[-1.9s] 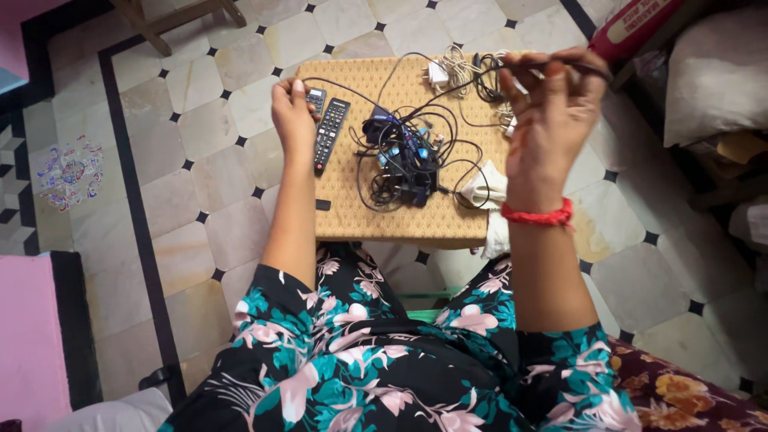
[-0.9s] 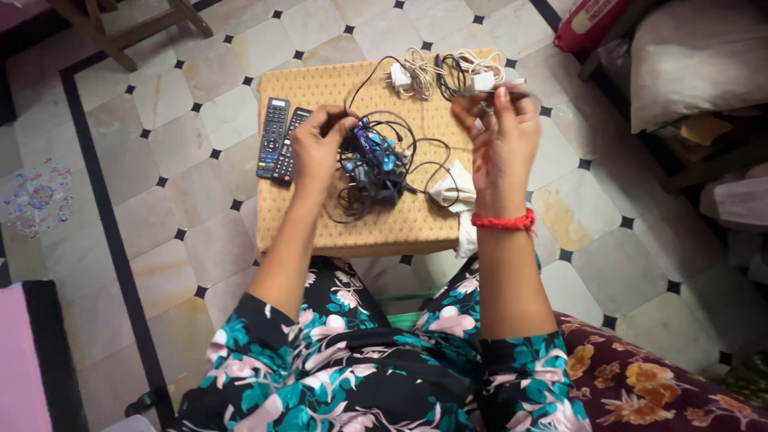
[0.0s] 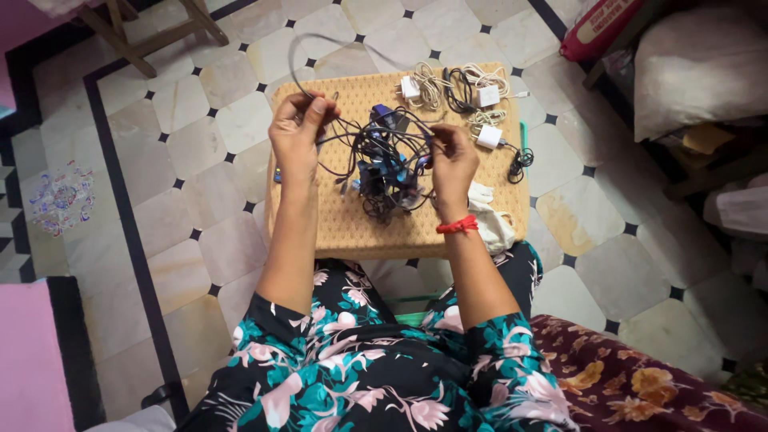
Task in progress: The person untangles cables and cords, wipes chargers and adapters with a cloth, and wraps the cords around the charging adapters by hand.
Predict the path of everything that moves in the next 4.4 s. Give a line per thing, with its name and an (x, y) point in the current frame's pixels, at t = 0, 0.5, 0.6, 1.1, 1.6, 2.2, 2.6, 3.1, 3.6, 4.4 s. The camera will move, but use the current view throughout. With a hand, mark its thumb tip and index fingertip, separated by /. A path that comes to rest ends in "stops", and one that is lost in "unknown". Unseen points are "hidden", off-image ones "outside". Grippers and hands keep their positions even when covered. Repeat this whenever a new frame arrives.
tangled bundle of black and blue cables: (384, 168) (386, 172) (384, 175) (380, 168) (392, 182) (379, 183) (398, 187) (404, 185) (398, 184) (395, 186)
black charger with cord: (298, 72) (337, 89) (339, 88) (291, 83) (363, 102) (351, 102) (250, 68) (386, 113) (380, 116) (435, 87)
left hand: (323, 102)/(322, 100) (357, 131)/(363, 132) (358, 127)/(367, 129) (308, 117)/(322, 116) (380, 158)/(376, 153) (365, 150)/(356, 153) (266, 117)/(271, 118) (388, 161)/(374, 136) (367, 158)/(361, 141) (393, 156)/(365, 129)
right hand: (435, 141)/(435, 131) (418, 156)/(427, 138) (404, 144)/(404, 129) (414, 134)/(412, 131) (409, 158)/(408, 155) (395, 161)/(395, 158) (445, 150)/(443, 152) (432, 162)/(431, 159) (431, 160)/(430, 158) (414, 97)/(401, 114)

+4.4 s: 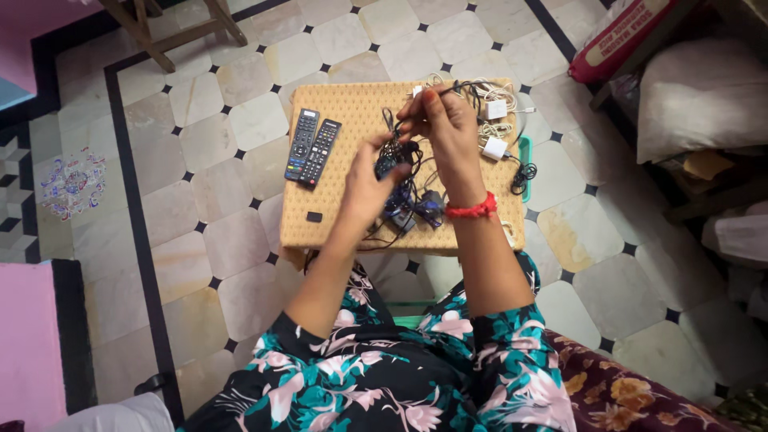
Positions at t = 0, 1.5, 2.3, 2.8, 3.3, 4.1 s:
tangled bundle of black and blue cables: (404, 186) (397, 178) (386, 193) (372, 183) (392, 195) (385, 187)
black charger with cord: (450, 89) (469, 134) (478, 124) (424, 127) (430, 124) (432, 129)
left hand: (404, 156)/(378, 128) (393, 147)/(383, 143) (383, 149)/(384, 147) (314, 134)/(319, 136) (390, 175)/(390, 158) (379, 150)/(375, 129)
right hand: (428, 98)/(414, 115) (440, 127)/(424, 119) (416, 154)/(427, 161) (467, 134)/(466, 134) (478, 125)/(474, 128) (396, 156)/(399, 145)

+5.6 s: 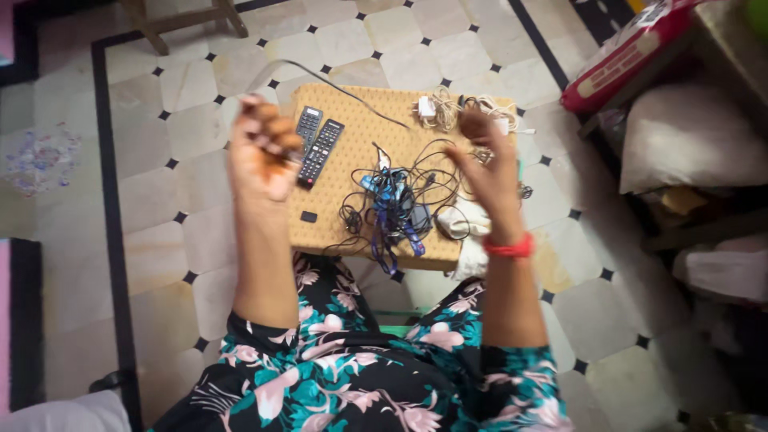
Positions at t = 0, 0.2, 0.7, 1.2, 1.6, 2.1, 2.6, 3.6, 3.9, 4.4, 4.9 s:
black charger with cord: (318, 76) (288, 71) (353, 85) (398, 134) (380, 138) (378, 138) (379, 138) (429, 161) (418, 202) (405, 208) (415, 215)
white cloth: (468, 230) (468, 230) (455, 223) (396, 176) (404, 187) (394, 188) (395, 179) (391, 205) (441, 201) (411, 190) (419, 192)
left hand: (253, 101)/(255, 105) (205, 108)/(204, 104) (304, 118)/(317, 109) (367, 160)/(383, 158) (370, 166)/(395, 165) (364, 166)/(396, 143) (367, 172)/(399, 149) (366, 173)/(401, 174) (375, 185)/(379, 194) (384, 202)/(391, 201) (362, 170)/(360, 171)
right hand: (460, 142)/(469, 112) (672, 193)/(634, 118) (470, 243)/(466, 227) (413, 209)/(416, 187) (396, 205)/(397, 198) (383, 210)/(384, 195) (390, 194)/(393, 186) (383, 213)/(400, 222) (422, 216)/(425, 201) (403, 199)/(417, 198) (411, 198)/(426, 201)

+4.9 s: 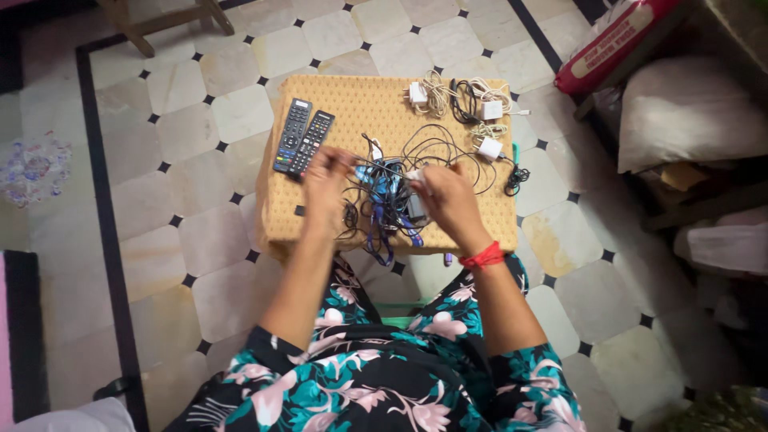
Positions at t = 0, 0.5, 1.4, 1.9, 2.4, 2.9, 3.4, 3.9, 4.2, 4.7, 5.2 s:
black charger with cord: (414, 202) (353, 157) (400, 188) (396, 188) (388, 188) (366, 137) (369, 151) (350, 162) (374, 155) (378, 143) (377, 139)
white cloth: (416, 178) (430, 191) (406, 140) (406, 138) (397, 147) (418, 137) (391, 156) (410, 170) (397, 156) (407, 159) (412, 142)
left hand: (356, 159)/(354, 160) (253, 129)/(272, 137) (397, 152)/(399, 158) (383, 145)/(384, 152) (382, 139)/(381, 141) (341, 126)/(353, 135) (324, 133)/(342, 141) (286, 113)/(307, 127) (348, 127)/(363, 140) (356, 132)/(377, 143) (362, 127)/(363, 118)
right hand: (409, 185)/(425, 187) (427, 174)/(421, 180) (403, 145)/(413, 157) (408, 135)/(413, 148) (408, 131)/(416, 149) (398, 138)/(416, 147) (385, 159)/(404, 163) (397, 164)/(408, 167) (394, 156)/(405, 165) (394, 171)/(394, 165) (402, 144)/(406, 155)

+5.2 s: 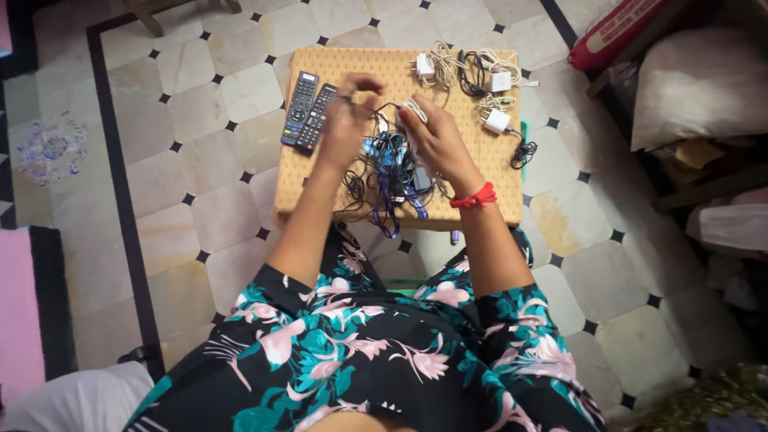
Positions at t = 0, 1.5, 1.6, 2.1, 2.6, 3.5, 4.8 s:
black charger with cord: (382, 108) (344, 76) (342, 73) (345, 78) (318, 96) (321, 95) (399, 96)
white cloth: (415, 112) (506, 131) (480, 140) (490, 134) (484, 125) (395, 141) (462, 127)
left hand: (366, 94)/(368, 86) (355, 79)/(371, 96) (353, 77)/(370, 95) (281, 55)/(303, 58) (321, 70)/(325, 62) (323, 66)/(316, 68) (356, 79)/(351, 83)
right hand: (406, 113)/(409, 125) (511, 113)/(520, 106) (470, 127)/(488, 111) (477, 106)/(474, 111) (500, 99)/(502, 102) (393, 118)/(395, 130) (457, 113)/(463, 124)

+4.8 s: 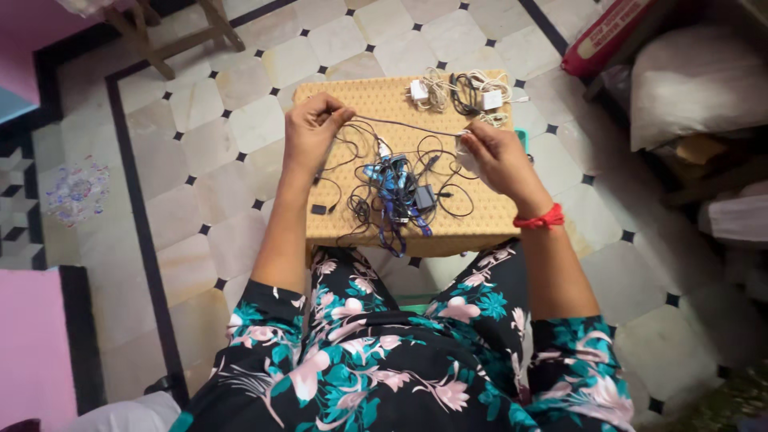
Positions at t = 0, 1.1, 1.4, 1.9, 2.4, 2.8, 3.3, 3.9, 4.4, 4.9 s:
black charger with cord: (402, 125) (434, 210) (441, 208) (382, 82) (442, 178) (387, 125) (431, 153) (418, 157) stops
white cloth: (466, 150) (474, 118) (473, 63) (402, 87) (424, 145) (438, 147) (478, 122) (429, 151) (433, 145) (433, 153)
left hand: (359, 112)/(354, 116) (261, 76)/(283, 53) (422, 127)/(428, 97) (359, 77)/(383, 71) (387, 121)/(408, 107) (314, 90)/(335, 77) (434, 163)/(433, 135) (419, 172)/(414, 138) (420, 171)/(415, 135) (417, 168)/(414, 144)
right hand: (460, 138)/(466, 147) (470, 105)/(478, 111) (475, 50)/(478, 59) (408, 93)/(417, 93) (423, 126)/(422, 133) (438, 154)/(439, 160) (507, 108)/(511, 104) (430, 168)/(426, 143) (431, 164)/(431, 144) (420, 175)/(421, 150)

